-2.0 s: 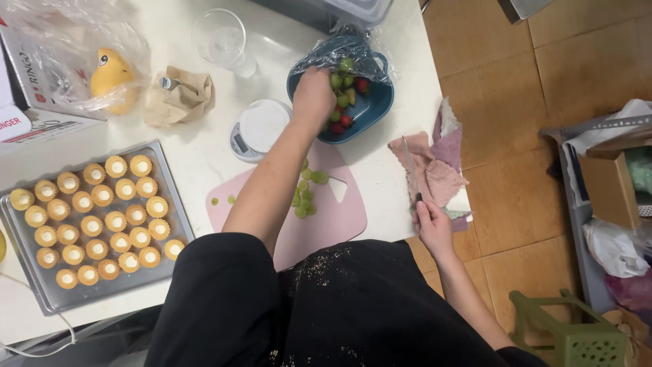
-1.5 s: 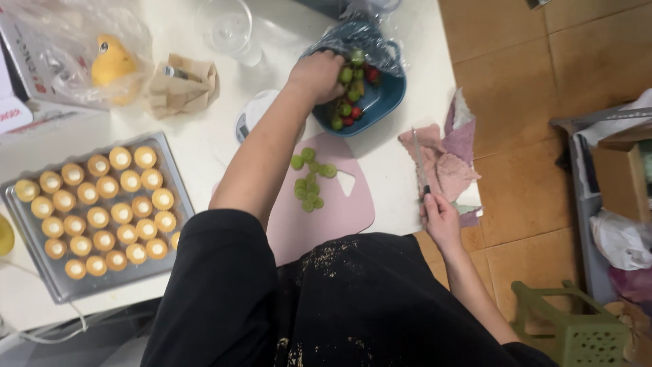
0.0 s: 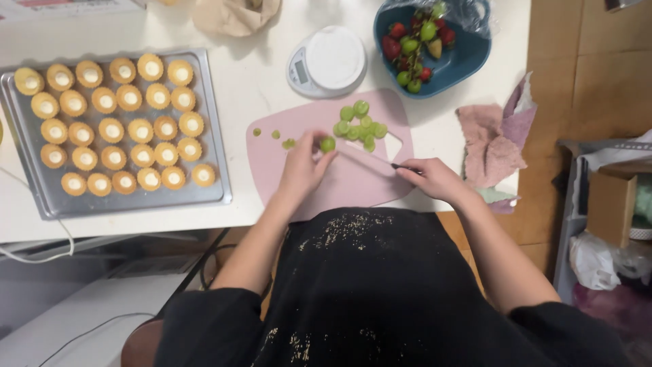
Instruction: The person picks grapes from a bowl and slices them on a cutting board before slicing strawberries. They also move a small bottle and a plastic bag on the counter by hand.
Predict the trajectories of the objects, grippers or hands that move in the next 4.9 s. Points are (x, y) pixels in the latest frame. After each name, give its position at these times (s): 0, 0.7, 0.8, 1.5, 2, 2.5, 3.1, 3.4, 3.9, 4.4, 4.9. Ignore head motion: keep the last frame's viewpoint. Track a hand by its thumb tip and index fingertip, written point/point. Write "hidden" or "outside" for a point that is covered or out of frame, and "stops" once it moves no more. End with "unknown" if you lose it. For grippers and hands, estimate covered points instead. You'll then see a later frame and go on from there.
small black-handled knife: (385, 163) (352, 183) (354, 182) (356, 200) (357, 196) (374, 190) (352, 188) (351, 185) (357, 200) (365, 188) (352, 189)
green grape: (327, 145) (332, 150) (333, 147) (327, 149) (332, 152) (332, 152) (337, 153) stops
left hand: (335, 154)/(325, 136) (332, 160)/(327, 149) (333, 157)/(329, 146) (329, 157)/(323, 146) (325, 180)/(329, 173) (315, 147)/(315, 135) (335, 161)/(329, 154) (335, 161)/(329, 155) (334, 161)/(328, 154) (335, 168)/(340, 155) (335, 164)/(331, 154)
right hand: (399, 172)/(398, 171) (358, 196)/(357, 193) (359, 194)/(359, 190) (364, 217)/(365, 216) (365, 215)/(372, 207) (379, 210)/(379, 207) (359, 203)/(358, 198) (357, 199)/(356, 194) (362, 213)/(362, 210) (372, 203)/(373, 198) (358, 204)/(358, 199)

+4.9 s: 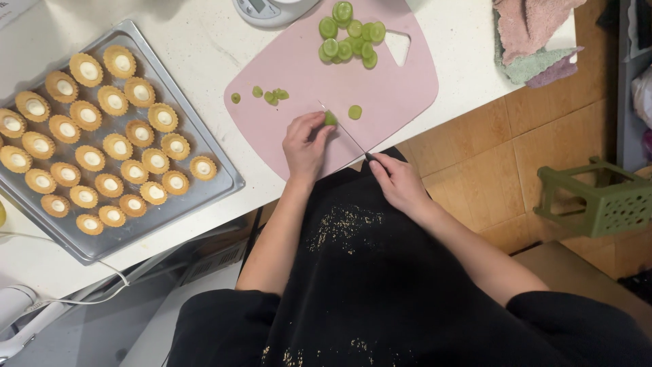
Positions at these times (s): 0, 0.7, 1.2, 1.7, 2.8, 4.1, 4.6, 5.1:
small black-handled knife: (361, 148) (357, 148) (358, 149) (356, 147) (360, 147) (348, 141) (374, 165) (382, 142)
right hand: (373, 164)/(370, 156) (368, 162)/(365, 155) (368, 163)/(365, 157) (366, 161)/(364, 156) (370, 162)/(367, 157) (358, 155)/(357, 152) (386, 180)/(386, 175) (394, 161)/(384, 163)

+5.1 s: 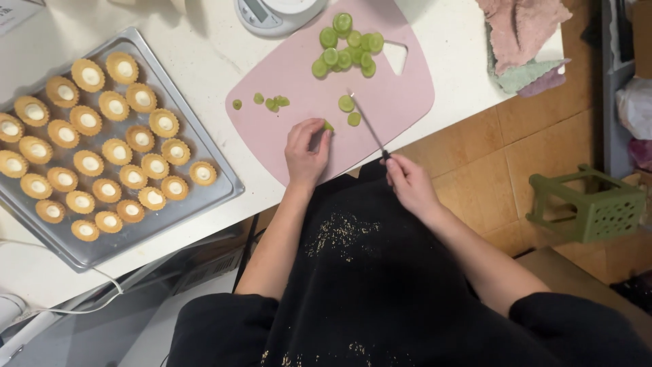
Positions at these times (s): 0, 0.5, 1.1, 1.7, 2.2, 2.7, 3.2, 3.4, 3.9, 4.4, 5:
small black-handled knife: (379, 144) (350, 150) (350, 150) (350, 150) (351, 151) (351, 151) (350, 149) (346, 144) (368, 163) (383, 133) (391, 132)
right hand: (390, 162)/(381, 164) (360, 165)/(357, 162) (360, 164)/(359, 160) (361, 164)/(359, 161) (361, 164)/(360, 161) (361, 164)/(360, 161) (359, 161)/(357, 159) (356, 159)/(355, 156) (384, 179)/(383, 176) (395, 152)/(388, 158) (409, 142)/(395, 156)

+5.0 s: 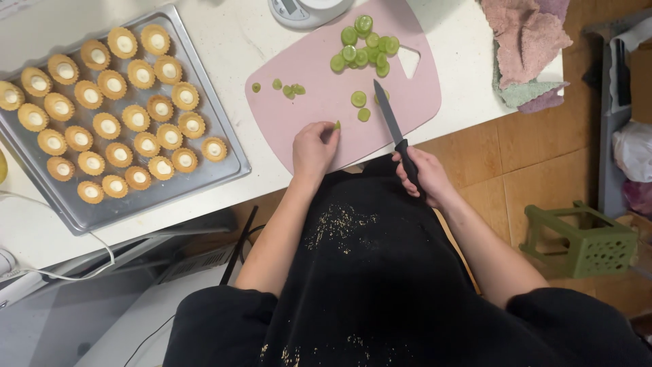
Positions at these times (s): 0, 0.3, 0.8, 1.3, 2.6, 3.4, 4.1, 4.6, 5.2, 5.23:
small black-handled knife: (396, 137) (372, 148) (357, 148) (356, 148) (360, 152) (362, 150) (360, 149) (371, 161) (416, 141) (417, 140)
green grape: (337, 125) (339, 127) (337, 125) (336, 125) (337, 123) (338, 119) (338, 120) (338, 120) (349, 98) (354, 100)
left hand: (336, 131)/(332, 127) (341, 133)/(336, 129) (336, 127)/(335, 126) (337, 127)/(335, 129) (337, 125)/(336, 127) (338, 123)/(338, 124) (338, 123)/(335, 120) (335, 121)/(335, 119) (347, 106)/(340, 96) (347, 105)/(339, 94)
right hand: (412, 147)/(397, 160) (383, 162)/(379, 164) (365, 163)/(365, 161) (364, 163)/(363, 161) (369, 165)/(368, 163) (370, 165)/(368, 163) (367, 163)/(367, 160) (381, 178)/(379, 175) (428, 167)/(418, 170) (429, 167)/(419, 170)

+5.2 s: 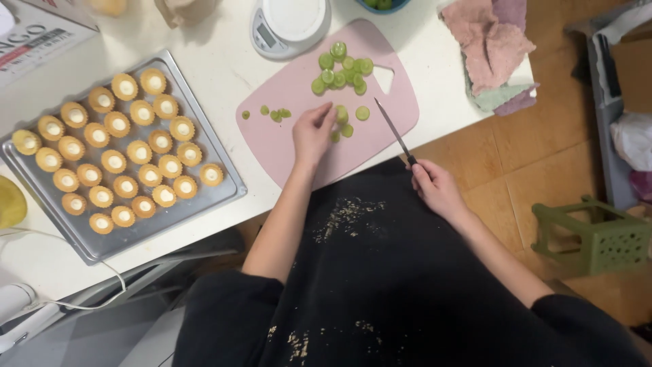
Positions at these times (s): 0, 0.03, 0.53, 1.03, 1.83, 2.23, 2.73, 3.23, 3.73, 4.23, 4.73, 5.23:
small black-handled knife: (401, 144) (402, 143) (443, 113) (488, 73) (510, 61) (514, 54) (516, 53) (516, 55) (516, 57) (517, 58) (515, 62) (512, 65)
green grape: (334, 109) (338, 110) (417, 137) hidden hidden hidden hidden hidden hidden hidden hidden hidden
left hand: (332, 116)/(326, 108) (332, 116)/(325, 106) (414, 149)/(412, 138) outside outside outside outside outside outside outside outside outside
right hand: (415, 167)/(407, 171) (416, 167)/(408, 171) (455, 130)/(446, 136) (501, 92)/(488, 99) (519, 78)/(506, 88) (522, 71)/(509, 84) (524, 70)/(511, 81) (524, 73)/(511, 83) (525, 73)/(513, 85) (525, 76)/(512, 86) (525, 79)/(511, 88) (521, 82)/(510, 93)

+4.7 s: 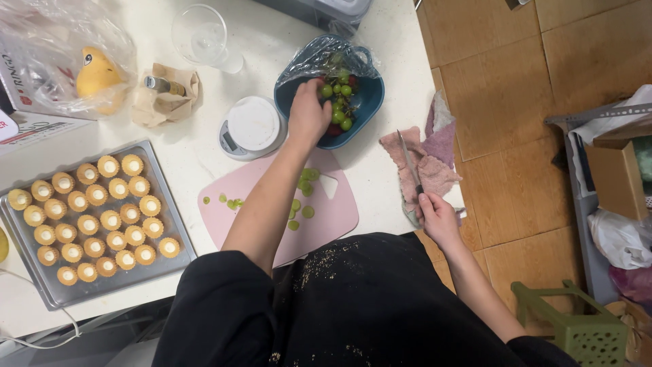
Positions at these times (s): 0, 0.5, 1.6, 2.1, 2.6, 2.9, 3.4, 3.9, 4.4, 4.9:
small black-handled knife: (416, 180) (414, 182) (292, 197) (264, 228) (250, 238) (246, 236) (275, 245) (266, 241) (244, 237) (241, 231)
green grape: hidden hidden (213, 240) (224, 220) stops
bunch of green grapes: (340, 101) (342, 98) (279, 117) (279, 117) hidden hidden hidden hidden hidden hidden
left hand: (327, 105)/(322, 84) (337, 95)/(330, 81) (222, 239)/(214, 232) (226, 225)/(220, 217) stops
right hand: (422, 197)/(414, 201) (420, 198)/(413, 205) (299, 206)/(307, 200) (269, 241)/(273, 245) (254, 250)/(258, 247) (249, 247)/(254, 245) (277, 264)/(281, 261) (268, 254)/(272, 252) (246, 249)/(251, 245) (243, 244)/(249, 242)

